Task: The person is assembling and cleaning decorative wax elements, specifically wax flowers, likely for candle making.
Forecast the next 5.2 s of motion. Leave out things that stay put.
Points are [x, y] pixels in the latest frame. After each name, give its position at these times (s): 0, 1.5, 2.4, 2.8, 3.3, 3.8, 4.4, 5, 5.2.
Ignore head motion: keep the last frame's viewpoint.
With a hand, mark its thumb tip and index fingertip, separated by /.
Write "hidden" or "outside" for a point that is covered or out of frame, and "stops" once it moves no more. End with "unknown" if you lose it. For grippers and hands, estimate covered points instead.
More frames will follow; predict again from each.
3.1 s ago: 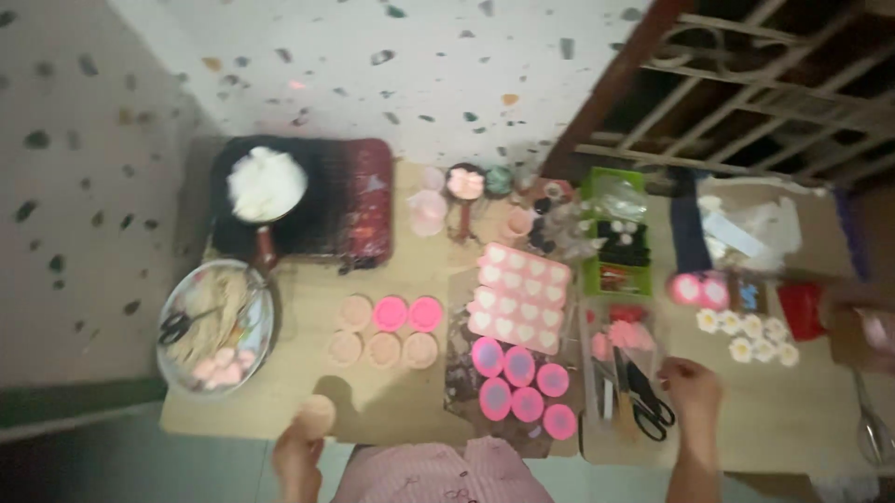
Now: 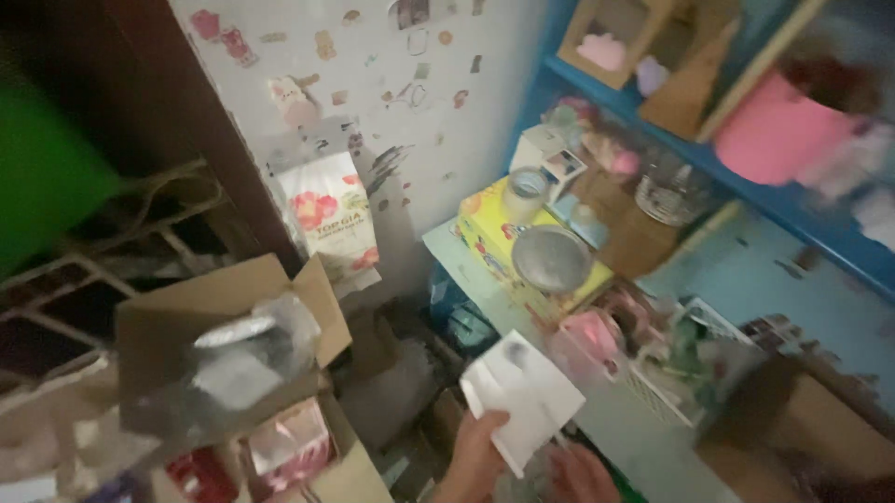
long metal spoon: [562, 443] outside outside outside outside outside outside outside outside
white paper tissue: [522, 398] outside outside outside outside outside outside outside outside
left hand: [493, 413]/[497, 394] outside outside outside outside outside outside outside outside
right hand: [550, 479]/[552, 455] outside outside outside outside outside outside outside outside

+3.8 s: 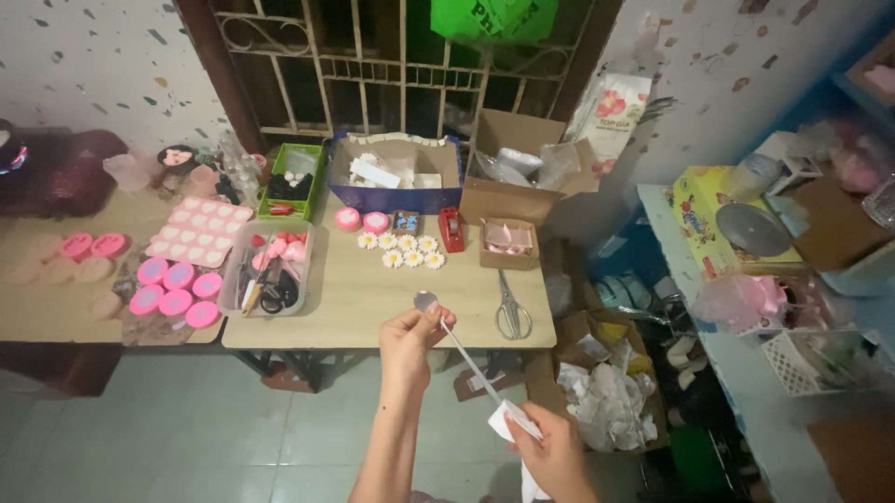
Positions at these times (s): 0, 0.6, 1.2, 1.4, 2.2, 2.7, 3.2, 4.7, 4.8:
long metal spoon: [464, 355] [444, 350] [450, 347] [445, 347] [470, 360] [462, 347] [455, 345] [326, 347] [326, 347]
white paper tissue: [517, 436] [465, 366] [446, 384] [447, 394] [459, 399] [463, 412] [457, 415] [386, 356] [351, 340]
left hand: [425, 304]/[435, 311] [429, 300]/[436, 320] [438, 303]/[446, 317] [431, 304]/[441, 315] [459, 308]/[466, 317] [452, 302]/[460, 309] [441, 292]/[448, 299] [304, 288]/[316, 293] [307, 289]/[320, 298]
right hand: [512, 420]/[510, 421] [479, 354]/[466, 346] [449, 367]/[448, 377] [454, 376]/[450, 380] [468, 378]/[463, 389] [474, 391]/[470, 403] [468, 394]/[465, 401] [392, 347]/[380, 350] [367, 321]/[352, 325]

